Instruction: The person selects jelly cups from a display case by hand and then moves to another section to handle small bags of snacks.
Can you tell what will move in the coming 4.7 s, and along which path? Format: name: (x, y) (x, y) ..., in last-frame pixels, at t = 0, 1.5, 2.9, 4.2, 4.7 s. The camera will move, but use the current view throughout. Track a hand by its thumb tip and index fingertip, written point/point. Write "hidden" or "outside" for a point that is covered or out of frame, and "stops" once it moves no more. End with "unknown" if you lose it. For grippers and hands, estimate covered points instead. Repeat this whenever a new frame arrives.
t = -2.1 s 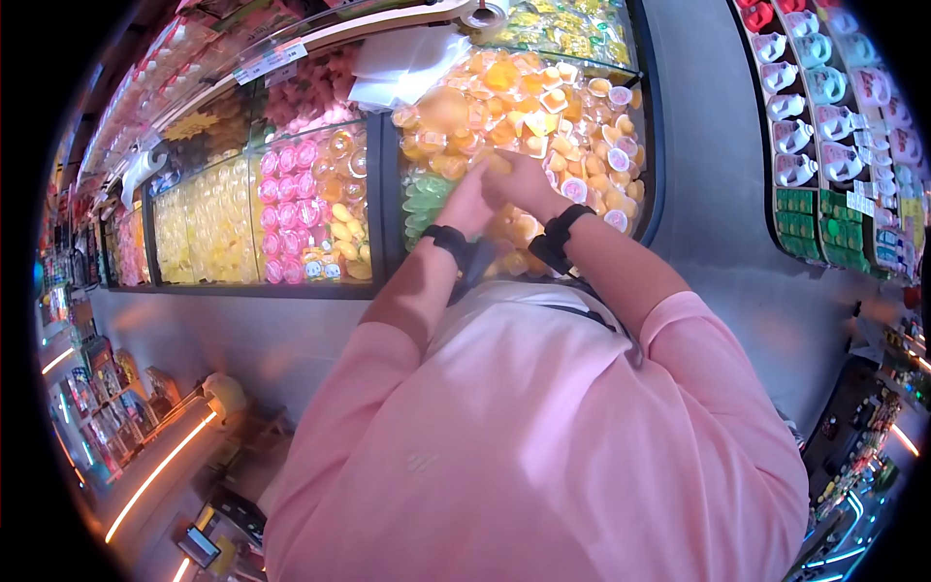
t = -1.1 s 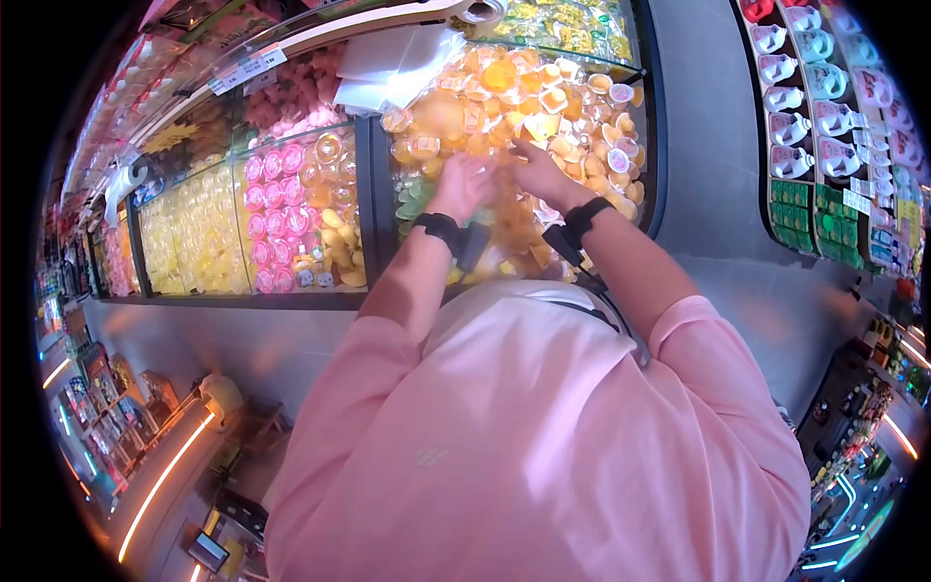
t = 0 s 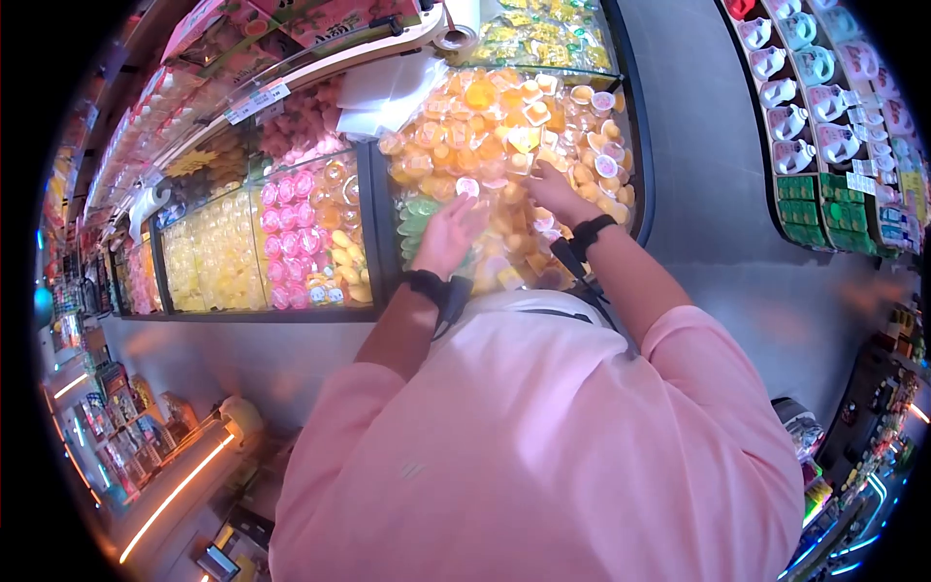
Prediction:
left hand: (457, 202)/(466, 194) (465, 222)/(474, 219) (454, 225)/(465, 221) (462, 223)/(473, 221) (455, 222)/(464, 222)
right hand: (518, 180)/(530, 164) (575, 174)/(573, 177) (504, 162)/(515, 149) (554, 154)/(556, 141) (549, 136)/(558, 126)

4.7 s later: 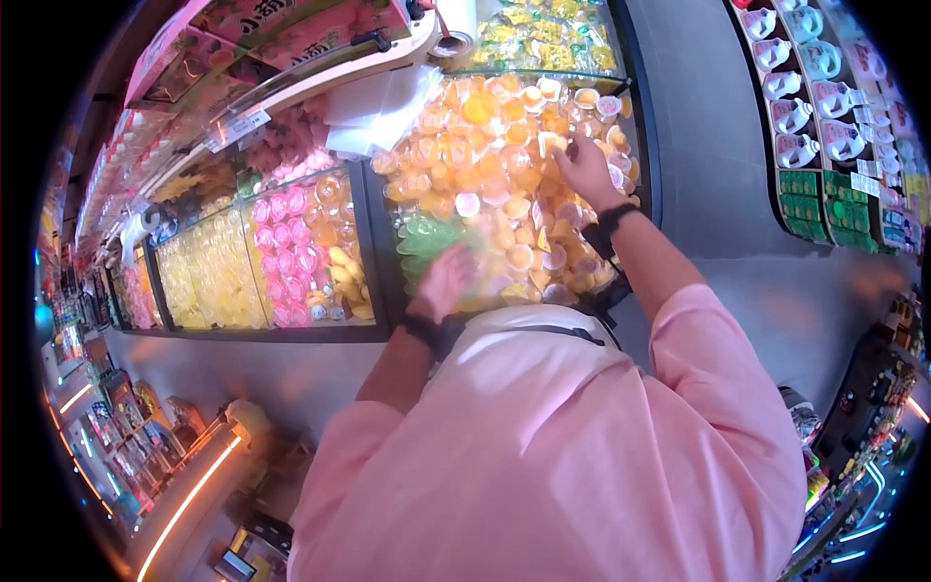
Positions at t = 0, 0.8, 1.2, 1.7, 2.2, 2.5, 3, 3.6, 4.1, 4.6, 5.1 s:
small pale orange jelly cup: hidden (544, 93) (521, 210) (485, 248) hidden hidden hidden hidden hidden hidden hidden
left hand: (456, 246)/(466, 243) (472, 208)/(486, 204) (515, 184)/(529, 192) (490, 237)/(496, 246) (497, 235)/(504, 232) (494, 269)/(497, 244) (460, 269)/(471, 265) (476, 271)/(475, 260) (520, 253)/(519, 238) (515, 266)/(518, 259) (492, 280)/(497, 273)
right hand: (554, 152)/(564, 140) (544, 109)/(539, 90) (544, 186)/(543, 181) (560, 102)/(553, 80) (566, 191)/(565, 171) (520, 241)/(525, 235) (513, 259)/(506, 242) (537, 263)/(533, 250) (574, 253)/(572, 243) (551, 260)/(546, 244) (562, 241)/(563, 238)

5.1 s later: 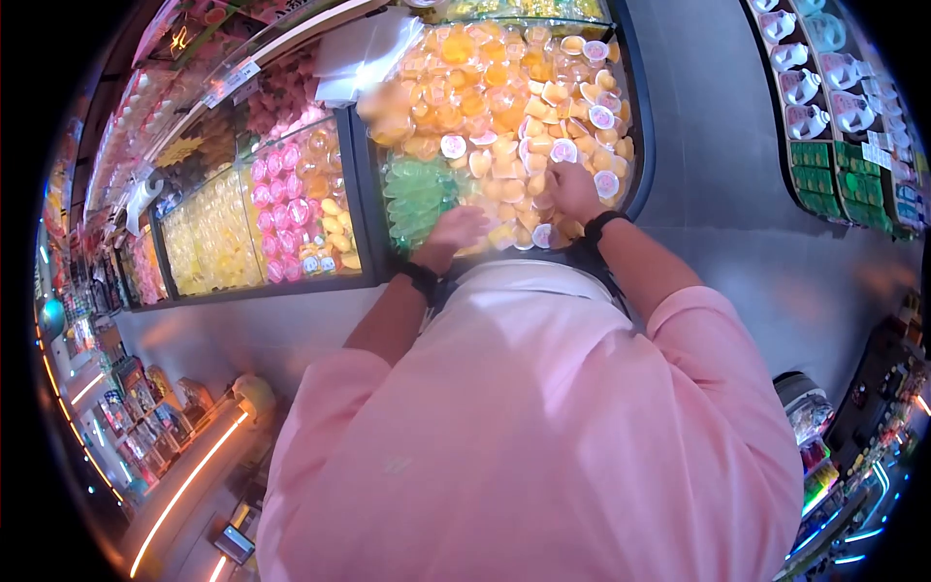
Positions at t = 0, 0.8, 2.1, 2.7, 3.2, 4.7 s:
round orange jelly cup: hidden hidden (452, 39) (502, 138) (510, 109) (509, 155)
left hand: (475, 216)/(482, 211) (508, 177)/(498, 159) (452, 154)/(459, 150) (508, 146)/(503, 124) (507, 121)/(490, 103) (481, 148)/(506, 156)
right hand: (549, 178)/(550, 176) (564, 194)/(571, 170) (460, 62)/(444, 37) (521, 124)/(511, 151) (513, 105)/(507, 111) (527, 155)/(529, 162)

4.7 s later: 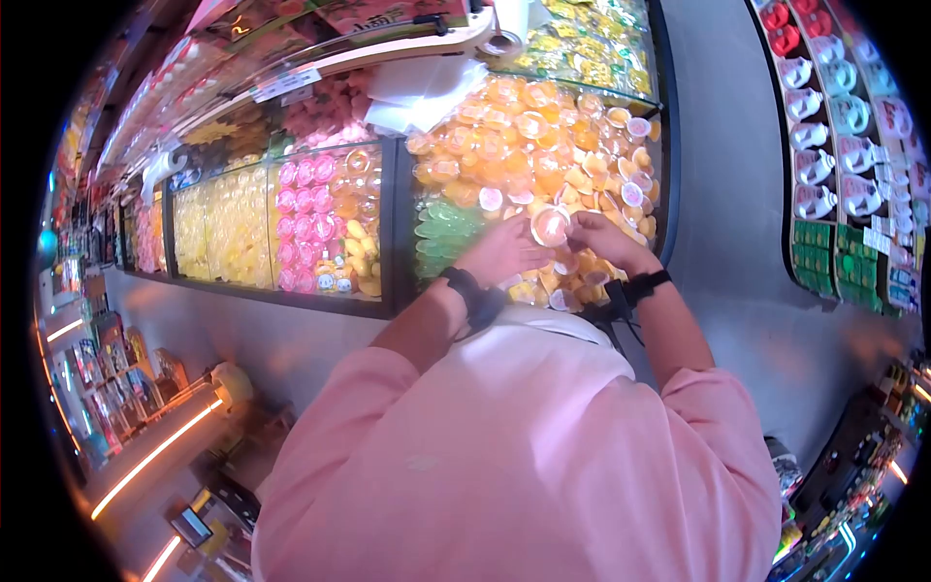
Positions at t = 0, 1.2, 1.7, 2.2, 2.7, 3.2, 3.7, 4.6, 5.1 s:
bright yellow-orange jelly cup: (462, 132) (462, 132) (462, 132) (462, 132) (462, 132) (462, 129) (384, 231) (454, 281) (495, 296)
round orange jelly cup: (550, 226) (429, 145) hidden hidden hidden hidden hidden hidden hidden
left hand: (525, 214)/(545, 224) (452, 160)/(431, 135) (511, 284)/(514, 274) (509, 308)/(510, 298) (502, 220)/(503, 206) (471, 142)/(459, 114) (360, 227)/(391, 222) (453, 275)/(463, 275) (508, 309)/(494, 285)
right hand: (567, 230)/(566, 236) (535, 205)/(526, 199) (561, 295)/(553, 270) (562, 301)/(557, 278) (590, 301)/(590, 281) (598, 303)/(607, 277) (604, 296)/(604, 283) (580, 288)/(587, 284) (570, 299)/(578, 295)

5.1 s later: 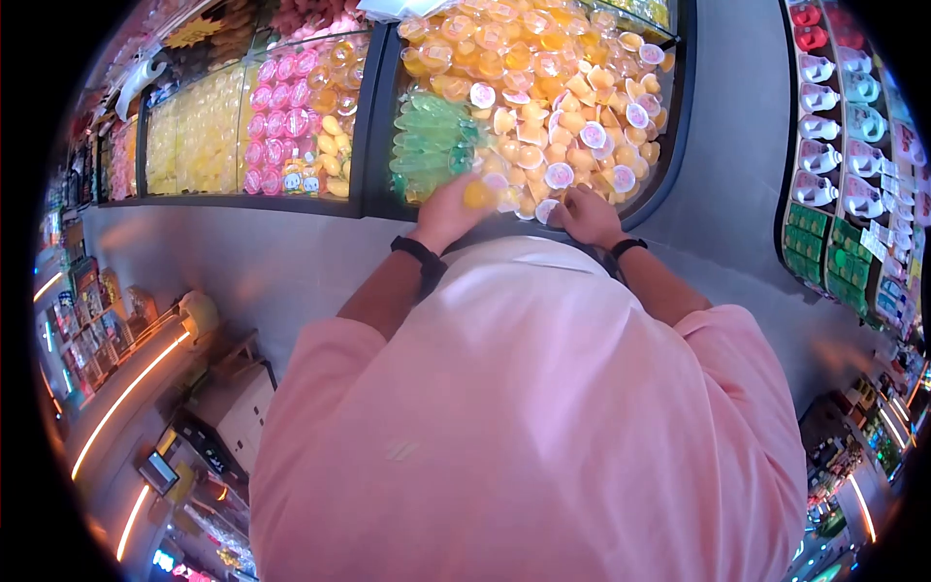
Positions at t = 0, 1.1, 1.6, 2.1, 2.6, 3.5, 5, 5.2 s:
left hand: (491, 208)/(476, 182) (489, 200)/(486, 181) (485, 207)/(486, 183) (488, 206)/(489, 185) (490, 213)/(482, 197) (636, 212)/(633, 207) outside outside
right hand: (561, 208)/(570, 207) (565, 208)/(571, 207) (568, 208)/(573, 210) (567, 206)/(572, 206) (571, 221)/(573, 219) (668, 222)/(662, 194) (793, 135)/(789, 135) (786, 94)/(783, 95)

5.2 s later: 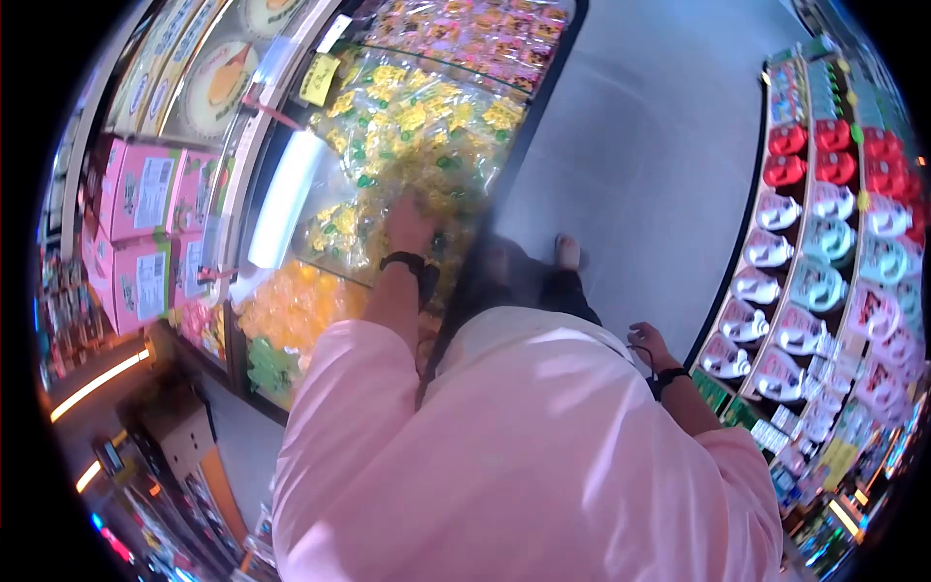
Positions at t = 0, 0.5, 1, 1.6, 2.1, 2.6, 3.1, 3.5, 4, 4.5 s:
clear bag of yellow snacks with green logo: (422, 196) (443, 219) (403, 220) (400, 160) (417, 138) (383, 177) (404, 189) (391, 208) (390, 221) (404, 223)
left hand: (439, 215)/(420, 200) (445, 221)/(448, 219) (410, 249)/(416, 243) (399, 198)/(404, 202) (414, 167)/(387, 204) (383, 197)/(391, 197) (396, 209)/(404, 217) (383, 228)/(391, 235) (372, 229)/(385, 244) (386, 225)/(397, 241)
right hand: (628, 335)/(630, 330) (616, 174)/(612, 172) (447, 235)/(450, 221) (420, 183)/(439, 181) (443, 152)/(453, 154) (406, 189)/(408, 183) (411, 188)/(409, 183) (400, 202)/(393, 195) (386, 205)/(401, 215) (400, 212)/(418, 210)

